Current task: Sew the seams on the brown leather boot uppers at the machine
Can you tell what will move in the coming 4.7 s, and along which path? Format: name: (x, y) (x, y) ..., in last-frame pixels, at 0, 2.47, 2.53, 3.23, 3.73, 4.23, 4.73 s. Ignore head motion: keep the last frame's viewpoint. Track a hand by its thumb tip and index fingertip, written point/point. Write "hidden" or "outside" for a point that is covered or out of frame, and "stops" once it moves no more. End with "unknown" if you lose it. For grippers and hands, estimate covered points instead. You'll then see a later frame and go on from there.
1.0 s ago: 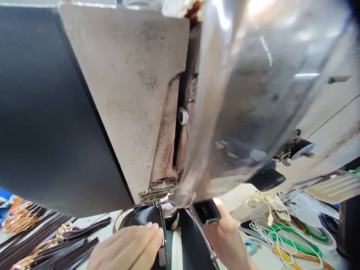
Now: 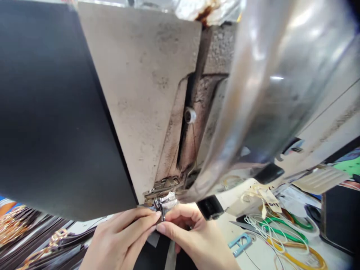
dark brown leather boot upper: (163, 248) (180, 239) (181, 238) (177, 241) (164, 243) (157, 255) outside
left hand: (152, 224)/(159, 218) (143, 232)/(152, 216) (143, 232)/(153, 215) (143, 219)/(151, 212) unknown

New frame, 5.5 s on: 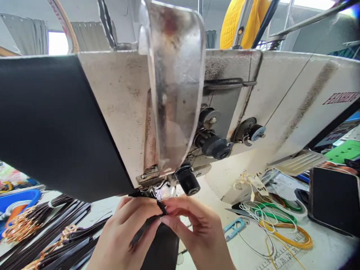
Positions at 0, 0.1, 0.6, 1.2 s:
left hand: (154, 219)/(161, 214) (155, 219)/(161, 212) (155, 217)/(159, 213) (147, 224)/(159, 221)
right hand: (165, 218)/(163, 206) (165, 216)/(163, 203) (164, 215)/(166, 209) (176, 229)/(165, 228)

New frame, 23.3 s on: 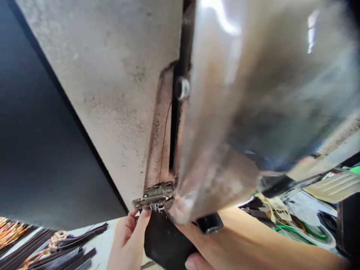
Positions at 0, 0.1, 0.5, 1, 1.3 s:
left hand: (154, 212)/(149, 215) (154, 211)/(148, 222) (156, 211)/(149, 223) (153, 206)/(148, 230) (155, 210)/(158, 211)

